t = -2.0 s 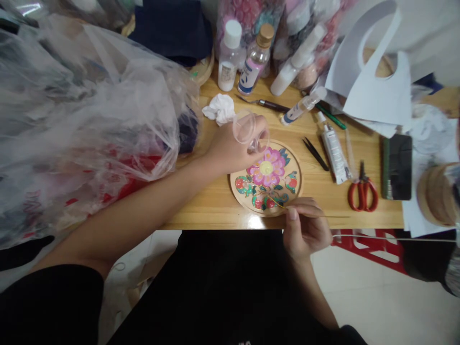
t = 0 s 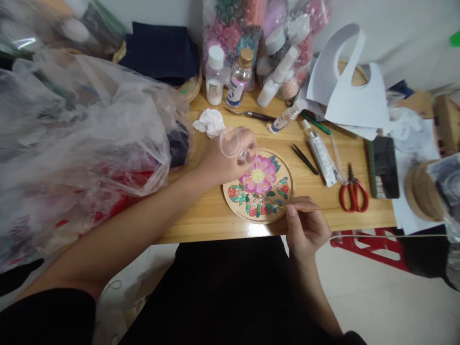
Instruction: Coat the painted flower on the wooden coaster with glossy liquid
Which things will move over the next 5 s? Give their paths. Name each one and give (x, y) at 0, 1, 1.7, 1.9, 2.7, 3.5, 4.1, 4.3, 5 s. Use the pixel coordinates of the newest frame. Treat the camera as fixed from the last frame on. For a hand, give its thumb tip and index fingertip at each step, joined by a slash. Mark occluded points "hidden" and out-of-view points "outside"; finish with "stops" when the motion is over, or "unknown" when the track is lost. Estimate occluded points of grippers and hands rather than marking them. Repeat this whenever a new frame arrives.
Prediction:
thin golden applicator stick: (298, 208) (294, 207) (288, 159) (283, 159) (301, 206) (296, 204) (297, 204) (314, 191) (283, 156)
right hand: (288, 207)/(288, 210) (283, 206)/(283, 208) (281, 162)/(279, 167) (274, 158)/(271, 166) (299, 204)/(299, 207) (292, 203)/(292, 206) (295, 202)/(295, 206) (307, 185)/(307, 192) (276, 154)/(273, 160)

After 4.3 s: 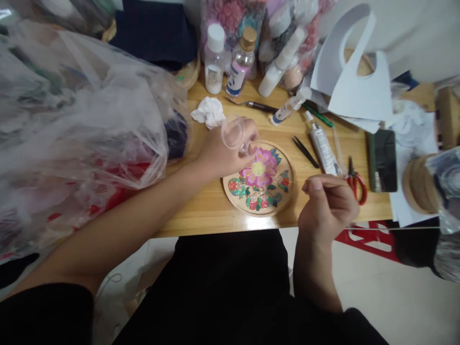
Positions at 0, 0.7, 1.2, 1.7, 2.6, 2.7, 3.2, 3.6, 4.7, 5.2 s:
thin golden applicator stick: (316, 183) (286, 148) (292, 141) (303, 199) (297, 197) (297, 197) (296, 198) (298, 198) (289, 144) (291, 144)
right hand: (309, 178)/(309, 185) (278, 145)/(274, 152) (287, 144)/(284, 151) (297, 196)/(297, 200) (290, 194)/(289, 199) (289, 194)/(289, 199) (289, 194)/(290, 199) (290, 194)/(290, 199) (282, 144)/(281, 154) (284, 142)/(282, 148)

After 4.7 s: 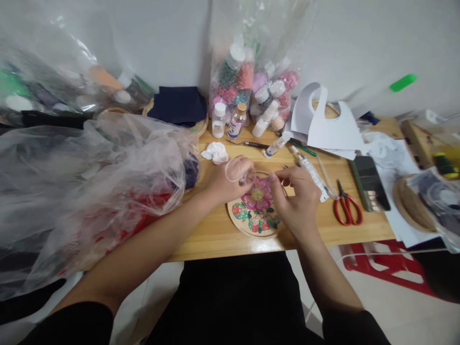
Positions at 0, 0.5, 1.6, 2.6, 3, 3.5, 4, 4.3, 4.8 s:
thin golden applicator stick: (277, 175) (280, 175) (292, 213) (293, 215) (294, 216) (296, 186) (277, 172) (274, 171) (273, 173)
right hand: (272, 175)/(272, 182) (274, 173)/(273, 178) (284, 212)/(284, 214) (286, 212)/(286, 217) (287, 214)/(287, 218) (287, 184)/(286, 190) (271, 172)/(269, 178) (271, 173)/(269, 176) (266, 175)/(268, 183)

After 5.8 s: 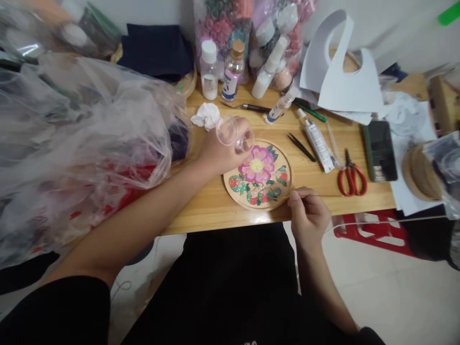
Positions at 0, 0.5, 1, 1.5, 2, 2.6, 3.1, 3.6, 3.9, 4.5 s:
thin golden applicator stick: (301, 196) (295, 195) (293, 195) (293, 195) (308, 156) (285, 138) (305, 183) (292, 191) stops
right hand: (293, 192)/(290, 201) (286, 193)/(284, 201) (285, 193)/(284, 202) (285, 193)/(283, 201) (294, 153)/(290, 165) (278, 138)/(279, 151) (298, 178)/(296, 189) (286, 189)/(286, 198) stops

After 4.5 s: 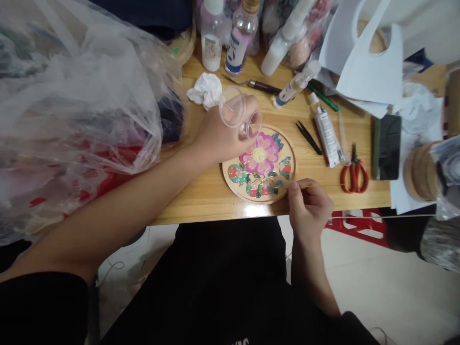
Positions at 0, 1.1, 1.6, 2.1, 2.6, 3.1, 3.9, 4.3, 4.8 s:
small clear plastic cup: (239, 117) (240, 117) (239, 118) (239, 118) (235, 124) (238, 126) (236, 126) (236, 122) (238, 120)
thin golden applicator stick: (295, 185) (292, 185) (294, 185) (298, 186) (308, 144) (290, 124) (322, 164) (300, 194) (296, 193)
right hand: (289, 183)/(288, 192) (286, 183)/(286, 193) (289, 183)/(288, 193) (292, 183)/(291, 193) (293, 142)/(289, 153) (282, 122)/(278, 135) (311, 156)/(303, 169) (292, 190)/(288, 199) (284, 190)/(282, 199)

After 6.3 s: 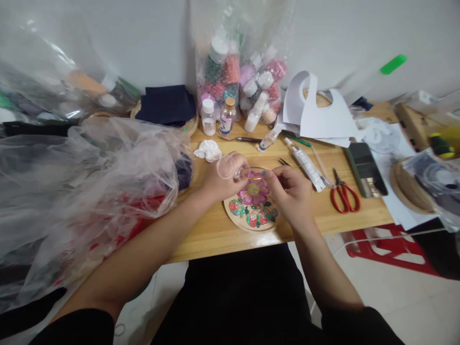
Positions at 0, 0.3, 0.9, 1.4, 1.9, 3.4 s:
thin golden applicator stick: (273, 173) (297, 201) (293, 220) (292, 221) (297, 186) (291, 218)
right hand: (267, 172)/(267, 181) (289, 198)/(289, 208) (282, 217)/(283, 228) (281, 218)/(283, 228) (280, 182)/(279, 192) (282, 215)/(284, 224)

